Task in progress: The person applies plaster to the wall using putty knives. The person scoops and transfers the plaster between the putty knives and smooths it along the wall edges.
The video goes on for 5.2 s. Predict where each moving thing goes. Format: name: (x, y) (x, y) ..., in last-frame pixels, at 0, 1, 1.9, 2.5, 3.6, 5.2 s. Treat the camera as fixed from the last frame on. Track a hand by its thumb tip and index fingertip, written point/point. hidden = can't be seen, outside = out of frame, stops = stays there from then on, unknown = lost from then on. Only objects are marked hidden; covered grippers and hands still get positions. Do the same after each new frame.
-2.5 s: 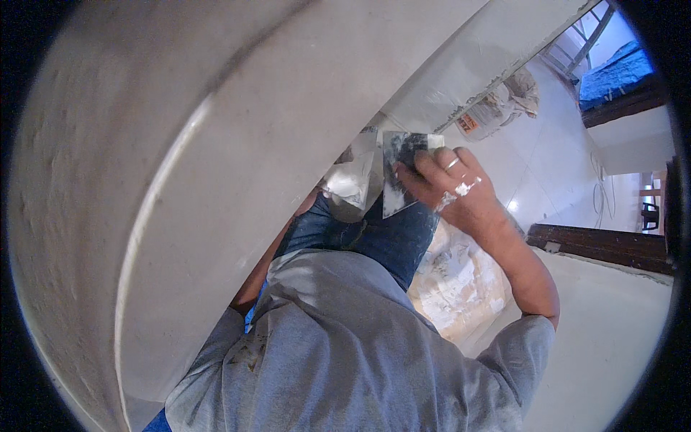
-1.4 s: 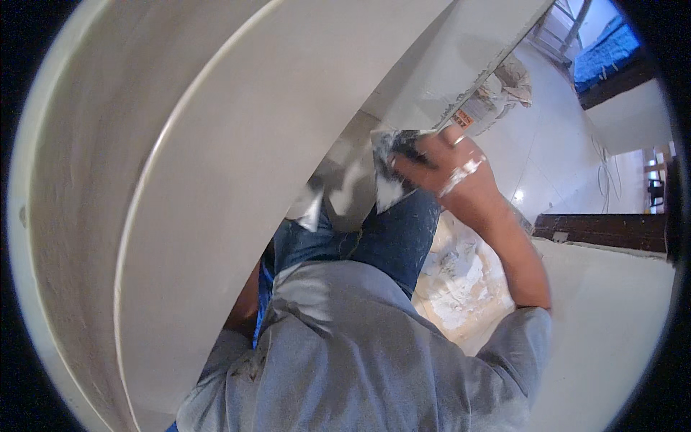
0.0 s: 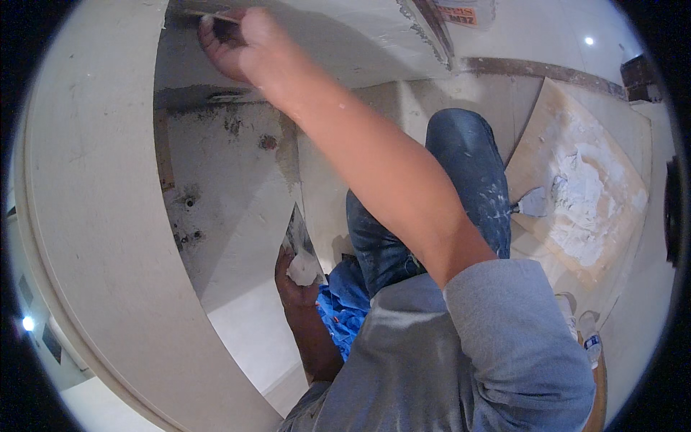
wide metal putty knife: (203, 15) (209, 17) (207, 38) outside outside outside
wide putty knife with plaster lump: (301, 251) (301, 248) (301, 247) (308, 248) stops
right hand: (234, 17)/(225, 10) (231, 13)/(218, 13) (227, 34)/(220, 35) outside outside outside

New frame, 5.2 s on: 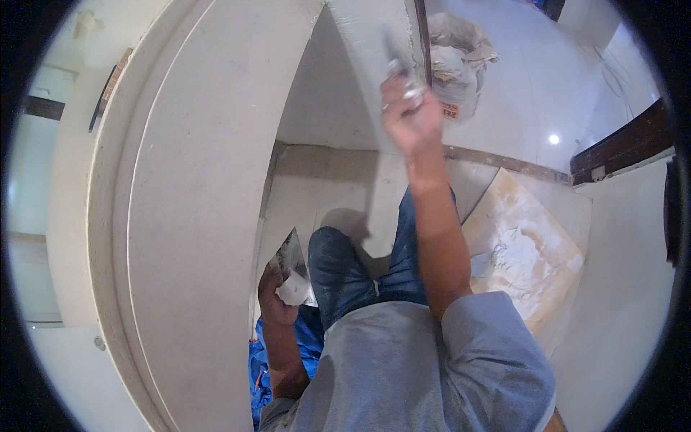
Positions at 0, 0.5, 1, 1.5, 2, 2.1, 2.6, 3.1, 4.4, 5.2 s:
wide metal putty knife: (397, 59) (324, 53) (374, 83) (332, 60) (428, 74) (390, 141) (361, 246) (373, 205) (357, 283) (361, 226)
wide putty knife with plaster lump: (292, 272) (292, 270) (292, 271) (296, 268) (302, 265) (306, 260) (330, 237) (345, 243) (346, 256) (286, 261)
left hand: (275, 273)/(281, 254) (275, 271)/(283, 254) (273, 272)/(279, 257) (278, 268)/(284, 248) (278, 267)/(286, 250) (279, 263)/(285, 248) (299, 243)/(303, 231) (323, 255)/(312, 239) (333, 274)/(329, 238) (277, 253)/(286, 240)
right hand: (415, 80)/(397, 73) (342, 59)/(329, 56) (400, 97)/(383, 90) (353, 69)/(339, 69) (442, 84)/(421, 72) (418, 146)/(401, 133) (375, 263)/(365, 239) (390, 220)/(379, 204) (385, 276)/(355, 290) (372, 218)/(361, 210)

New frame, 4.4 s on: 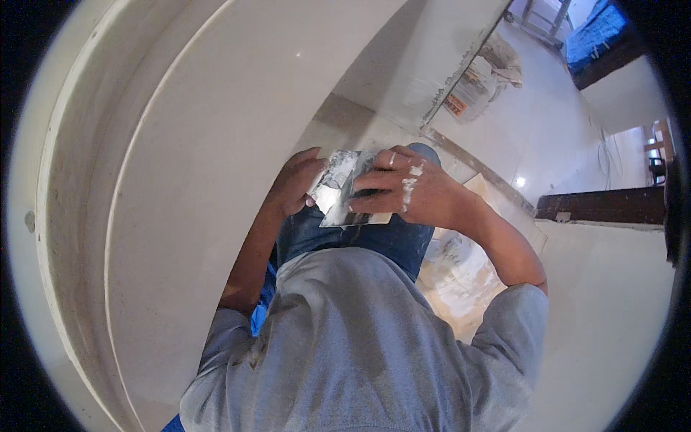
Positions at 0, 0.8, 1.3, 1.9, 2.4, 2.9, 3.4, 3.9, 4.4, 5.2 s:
wide metal putty knife: (362, 200) (360, 159) (359, 84) (346, 54) (327, 61) (344, 49) outside (351, 49) (371, 4) (387, 2)
wide putty knife with plaster lump: (333, 184) (276, 166) (230, 196) (239, 195) (236, 199) (248, 190) (245, 190) (250, 188) (252, 188) (257, 187)
left hand: (312, 199)/(322, 161) (272, 153)/(284, 145) (217, 187)/(224, 181) (223, 189)/(233, 180) (217, 194)/(226, 184) (232, 185)/(244, 176) (228, 183)/(238, 173) (236, 183)/(245, 170) stops
right hand: (390, 202)/(359, 206) (374, 155)/(365, 145) (356, 89)/(360, 86) (343, 49)/(342, 48) (326, 59)/(322, 57) (328, 58)/(331, 58) outside (335, 55)/(337, 52) (333, 5)/outside (390, 3)/outside

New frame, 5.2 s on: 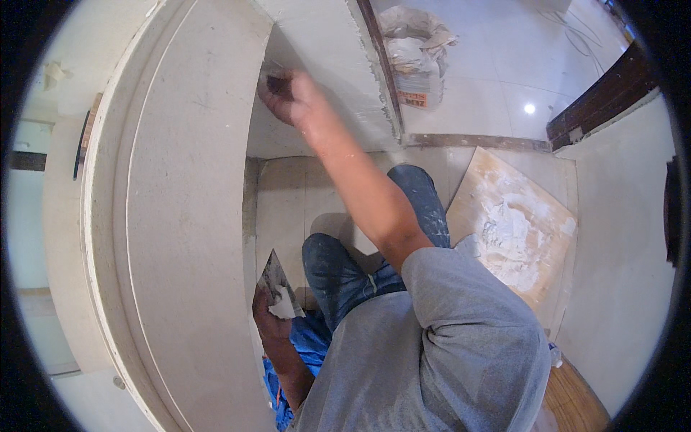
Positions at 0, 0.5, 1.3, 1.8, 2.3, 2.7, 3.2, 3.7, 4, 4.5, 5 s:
wide metal putty knife: (276, 73) (305, 145) (330, 82) (336, 239) (348, 212) (342, 264) (353, 244) (327, 235) (327, 234) (353, 201) (335, 148)
wide putty knife with plaster lump: (280, 288) (282, 290) (290, 281) (308, 237) (317, 242) (334, 260) (325, 252) (322, 235) (321, 237) (311, 241) (283, 275)
left hand: (262, 291)/(265, 276) (264, 292)/(271, 277) (270, 285)/(275, 268) (290, 250)/(287, 240) (317, 266)/(291, 239) (324, 268)/(313, 237) (302, 252)/(298, 243) (294, 243)/(278, 236) (291, 243)/(289, 237) (277, 254)/(274, 247) (271, 286)/(260, 276)
right hand: (279, 72)/(275, 70) (307, 144)/(301, 143) (354, 92)/(333, 89) (360, 256)/(336, 230) (379, 217)/(352, 208) (366, 259)/(337, 262) (373, 242)/(351, 241) (350, 257)/(330, 242) (348, 253)/(333, 239) (371, 210)/(358, 203) (340, 153)/(336, 149)

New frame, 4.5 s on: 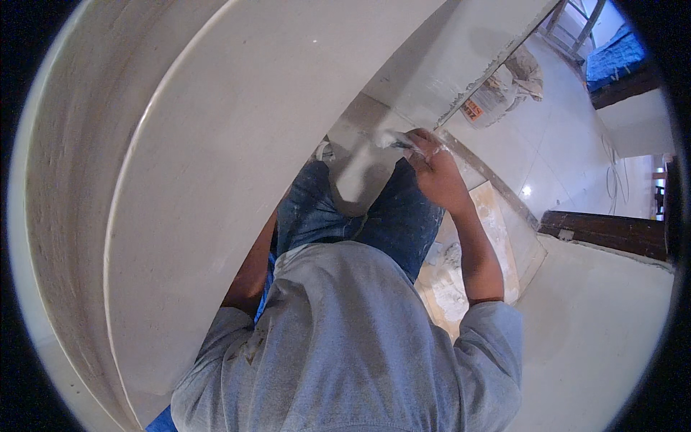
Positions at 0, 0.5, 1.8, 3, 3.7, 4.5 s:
wide metal putty knife: (399, 140) (393, 91) (384, 51) (415, 27) (390, 80) (468, 74)
wide putty knife with plaster lump: (324, 151) (268, 169) (290, 159) (299, 158) (300, 157) (307, 158)
left hand: (285, 142)/(280, 135) (250, 172)/(244, 157) (269, 155)/(270, 149) (274, 154)/(280, 145) (277, 152)/(279, 145) (286, 157)/(284, 142)
right hand: (410, 159)/(402, 145) (395, 98)/(391, 93) (394, 54)/(390, 50) (427, 36)/(420, 29) (400, 81)/(395, 76) (477, 91)/(468, 71)

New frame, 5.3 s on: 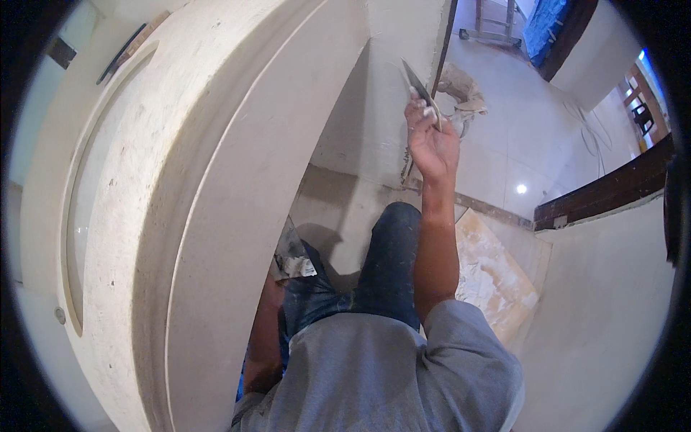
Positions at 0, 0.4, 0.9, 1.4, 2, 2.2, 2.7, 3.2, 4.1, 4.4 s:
wide metal putty knife: (421, 92) (353, 162) (399, 130) (376, 146) (385, 162) (381, 162) (386, 171) (398, 134) (411, 79) (405, 176)
wide putty knife with plaster lump: (293, 254) (293, 254) (296, 255) (300, 250) (304, 256) (306, 253) (306, 255) (307, 253) (311, 249) (319, 246)
left hand: (271, 259)/(267, 244) (272, 257)/(270, 245) (283, 276)/(269, 256) (287, 272)/(274, 253) (289, 279)/(274, 254) (302, 271)/(280, 249) (293, 278)/(276, 253) (295, 275)/(277, 252) (292, 271)/(282, 250) (302, 265)/(290, 242)
right hand: (436, 115)/(417, 97) (365, 162)/(358, 158) (413, 140)/(406, 132) (383, 146)/(377, 142) (399, 164)/(392, 157) (389, 161)/(383, 157) (399, 173)/(392, 168) (413, 140)/(407, 134) (438, 98)/(423, 90) (419, 199)/(417, 182)

